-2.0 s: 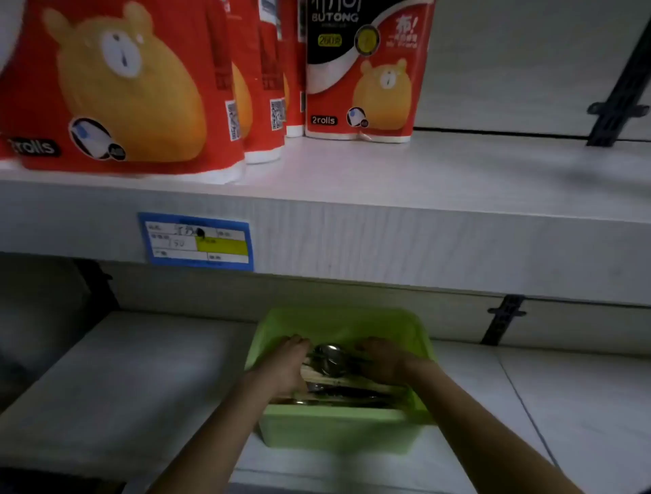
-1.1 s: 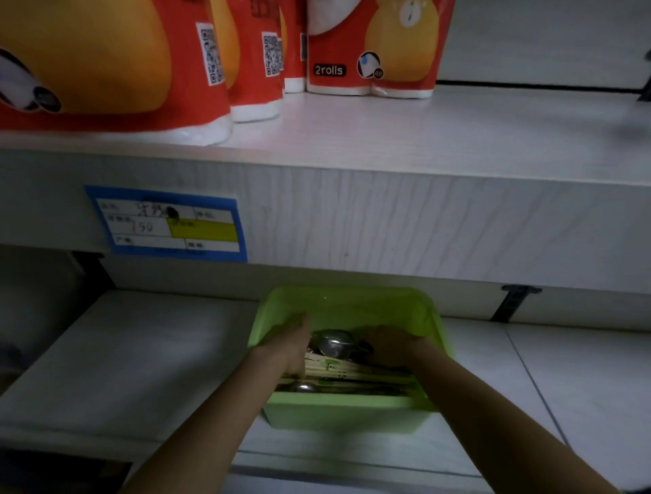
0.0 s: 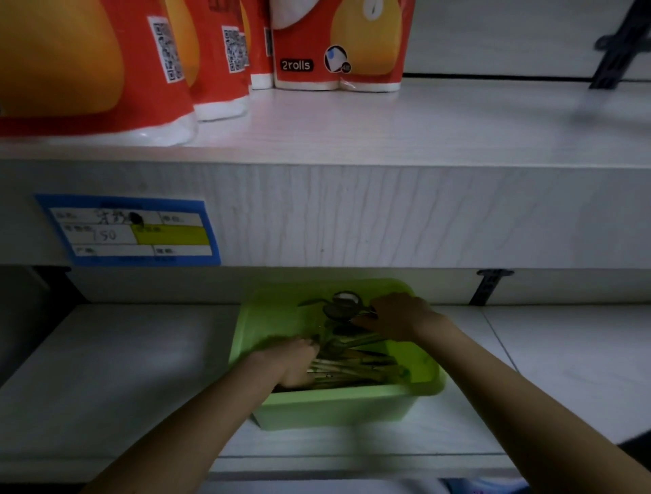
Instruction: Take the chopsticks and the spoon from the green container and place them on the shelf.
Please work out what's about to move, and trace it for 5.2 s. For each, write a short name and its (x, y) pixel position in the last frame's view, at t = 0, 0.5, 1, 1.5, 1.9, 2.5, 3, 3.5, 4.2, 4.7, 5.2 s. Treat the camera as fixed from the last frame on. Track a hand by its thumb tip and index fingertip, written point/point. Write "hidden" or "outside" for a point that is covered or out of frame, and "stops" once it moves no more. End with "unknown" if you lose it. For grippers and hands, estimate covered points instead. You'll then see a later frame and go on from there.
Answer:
bunch of pale wrapped chopsticks: (336, 371) (333, 368) (332, 349) (324, 323) (348, 371) outside outside outside outside (632, 349) (624, 336)
bunch of metal spoons, some wrapped: (351, 312) (357, 313) (374, 290) (447, 288) (504, 374) outside outside outside outside outside outside
left hand: (317, 373)/(316, 351) (315, 378)/(311, 379) (328, 364)/(309, 361) (332, 341)/(311, 343) (367, 405)/(357, 405) outside outside outside outside outside outside
right hand: (349, 317)/(380, 326) (356, 335)/(378, 322) (368, 312)/(386, 317) (430, 299)/(427, 306) (483, 411)/(466, 414) outside outside outside outside outside outside

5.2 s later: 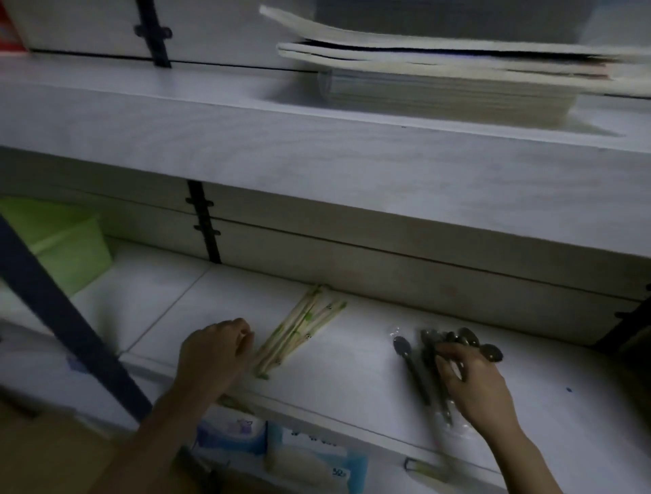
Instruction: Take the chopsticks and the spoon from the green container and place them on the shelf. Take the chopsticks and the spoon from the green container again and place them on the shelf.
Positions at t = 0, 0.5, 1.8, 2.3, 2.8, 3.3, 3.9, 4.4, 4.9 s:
left hand: (251, 326)/(248, 334) outside outside outside (25, 224)/(32, 230) outside/(5, 251) outside/(5, 252) outside outside
right hand: (439, 358)/(435, 346) (186, 367)/(178, 362) outside outside (29, 248)/(40, 253) (32, 263)/(62, 258) (28, 256)/(56, 250) (19, 258)/(46, 259) (29, 246)/(48, 256)

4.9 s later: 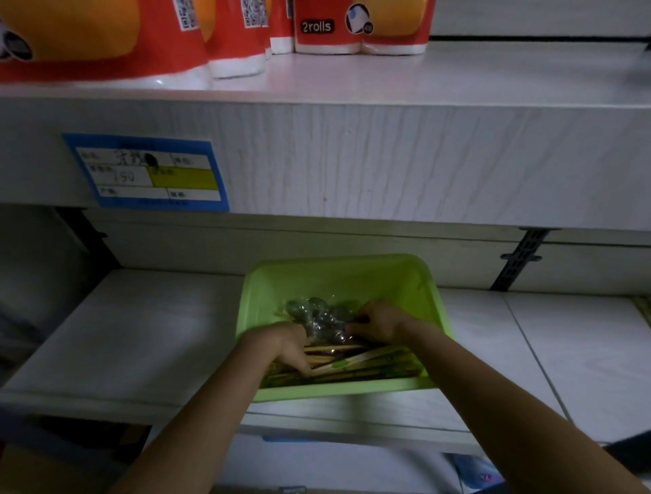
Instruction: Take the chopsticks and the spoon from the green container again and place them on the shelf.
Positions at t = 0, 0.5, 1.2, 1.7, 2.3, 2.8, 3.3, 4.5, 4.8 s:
bunch of mixed yellow and wrapped chopsticks: (336, 360) (343, 361) (344, 353) (342, 355) (332, 326) (311, 268) (383, 325) outside outside
bunch of plastic-wrapped spoons: (328, 320) (343, 317) (351, 310) (352, 310) (354, 290) (441, 247) (649, 466) hidden outside
left hand: (308, 369)/(298, 357) (314, 375)/(324, 359) (338, 368)/(321, 358) (344, 361)/(334, 365) (336, 338)/(326, 343) (328, 263)/(320, 282) (378, 373)/(378, 392) outside outside
right hand: (344, 324)/(355, 329) (348, 304)/(356, 309) (346, 321)/(363, 313) (350, 321)/(368, 319) (351, 292)/(370, 303) (422, 244)/(425, 268) (582, 450)/(564, 459) outside outside

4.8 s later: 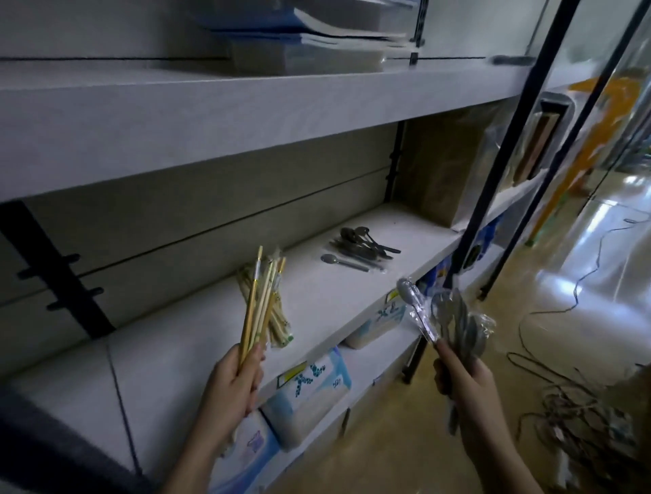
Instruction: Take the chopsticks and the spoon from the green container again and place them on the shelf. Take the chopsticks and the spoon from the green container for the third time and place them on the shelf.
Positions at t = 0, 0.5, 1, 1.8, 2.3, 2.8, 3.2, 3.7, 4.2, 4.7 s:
bunch of mixed yellow and wrapped chopsticks: (254, 321) (256, 273) (249, 284) (242, 313) stops
bunch of plastic-wrapped spoons: (453, 331) (409, 234) (369, 223) (377, 227) (373, 216) hidden hidden hidden hidden hidden
left hand: (260, 342)/(269, 361) (268, 278)/(274, 296) (262, 276)/(258, 295) (256, 285)/(253, 298) (254, 463)/(250, 472) outside unknown
right hand: (436, 339)/(434, 354) (400, 245)/(401, 255) (362, 233)/(362, 239) (363, 225)/(359, 215) (303, 285)/(291, 287) outside outside outside outside outside

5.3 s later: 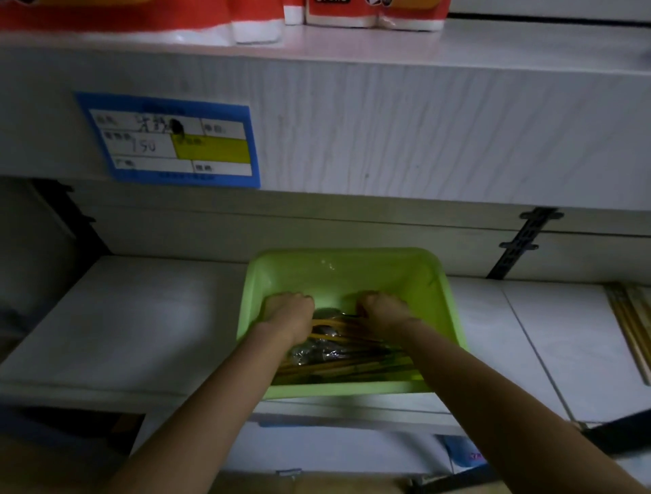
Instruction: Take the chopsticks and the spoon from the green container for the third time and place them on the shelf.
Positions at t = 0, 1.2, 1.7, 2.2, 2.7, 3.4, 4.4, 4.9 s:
bunch of brown bamboo chopsticks: (341, 356) (341, 356) (341, 356) (341, 356) (341, 356) (365, 368) (364, 362) (370, 362)
bunch of shiny metal spoons: (328, 336) (335, 332) (331, 337) (328, 340) (350, 293) stops
left hand: (301, 309)/(305, 307) (290, 309)/(297, 301) (291, 313)/(294, 301) (292, 313)/(297, 306) (318, 324)/(313, 309) (343, 373)/(332, 346) (352, 373)/(338, 357) (345, 377)/(337, 351)
right hand: (361, 313)/(362, 305) (344, 332)/(344, 326) (343, 344)/(353, 325) (339, 348)/(339, 324) (357, 301)/(363, 302) (354, 303)/(363, 309) stops

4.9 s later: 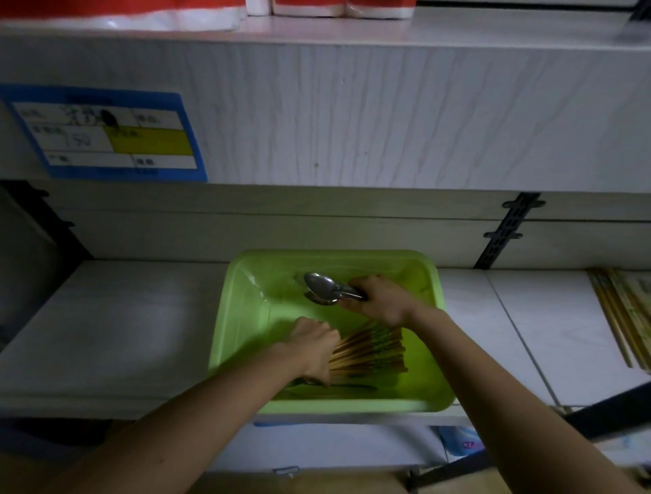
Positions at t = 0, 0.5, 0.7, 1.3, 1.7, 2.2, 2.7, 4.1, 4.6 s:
bunch of brown bamboo chopsticks: (351, 356) (292, 345) (307, 325) (309, 315) (305, 292) (284, 254) outside outside outside
bunch of shiny metal spoons: (338, 290) (328, 309) (321, 326) (300, 372) (312, 330) (420, 268) outside outside outside
left hand: (332, 373)/(324, 348) (315, 339)/(310, 322) (295, 343)/(306, 320) (308, 334)/(314, 311) (307, 310)/(313, 292) (311, 272)/(319, 259) (471, 444)/(455, 399) outside outside
right hand: (337, 299)/(351, 304) (329, 327)/(346, 326) (336, 343)/(335, 343) (314, 371)/(322, 358) (331, 323)/(332, 318) (427, 289)/(438, 302) (644, 478)/outside outside outside

